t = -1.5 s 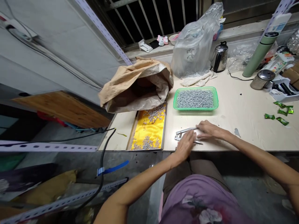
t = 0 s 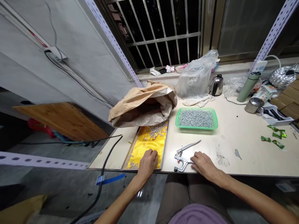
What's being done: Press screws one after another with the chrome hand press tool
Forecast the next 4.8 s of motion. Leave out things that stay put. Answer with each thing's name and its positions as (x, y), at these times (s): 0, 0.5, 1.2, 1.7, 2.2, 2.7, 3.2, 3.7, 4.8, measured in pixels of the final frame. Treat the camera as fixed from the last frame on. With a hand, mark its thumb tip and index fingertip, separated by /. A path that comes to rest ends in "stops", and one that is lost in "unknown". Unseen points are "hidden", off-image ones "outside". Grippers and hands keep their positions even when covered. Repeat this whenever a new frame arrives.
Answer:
chrome hand press tool: (184, 158) (184, 155) (184, 156) (183, 157) (188, 155) (193, 156) (191, 154) (179, 156) (179, 155)
left hand: (155, 154)/(157, 156) (159, 150)/(155, 152) (178, 162)/(177, 165) (179, 163)/(176, 166) (186, 161)/(186, 156) (193, 160)/(192, 151) (192, 158)/(191, 152) (199, 172)/(200, 161) (159, 159)/(160, 159)
right hand: (193, 162)/(192, 161) (194, 161)/(193, 164) (194, 161)/(193, 163) (193, 165)/(189, 144) (193, 160)/(191, 152) (197, 160)/(195, 153) (195, 158)/(194, 152) (184, 147)/(184, 147) (187, 158)/(187, 158)

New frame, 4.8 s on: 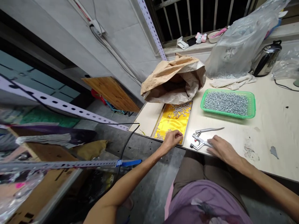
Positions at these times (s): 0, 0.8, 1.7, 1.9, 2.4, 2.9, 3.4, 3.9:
chrome hand press tool: (201, 139) (206, 139) (206, 139) (206, 139) (215, 139) (216, 137) (204, 140) (203, 138)
left hand: (182, 137)/(183, 137) (203, 145)/(199, 147) (202, 147)/(200, 148) (201, 147)/(199, 149) (214, 145)/(217, 132) (215, 140)/(214, 138) (222, 157)/(224, 147) (200, 155)/(203, 151)
right hand: (210, 144)/(209, 143) (219, 142)/(217, 144) (216, 145)/(211, 126) (216, 144)/(214, 131) (219, 146)/(217, 134) (219, 139)/(219, 140) (223, 132)/(222, 132) (196, 144)/(196, 145)

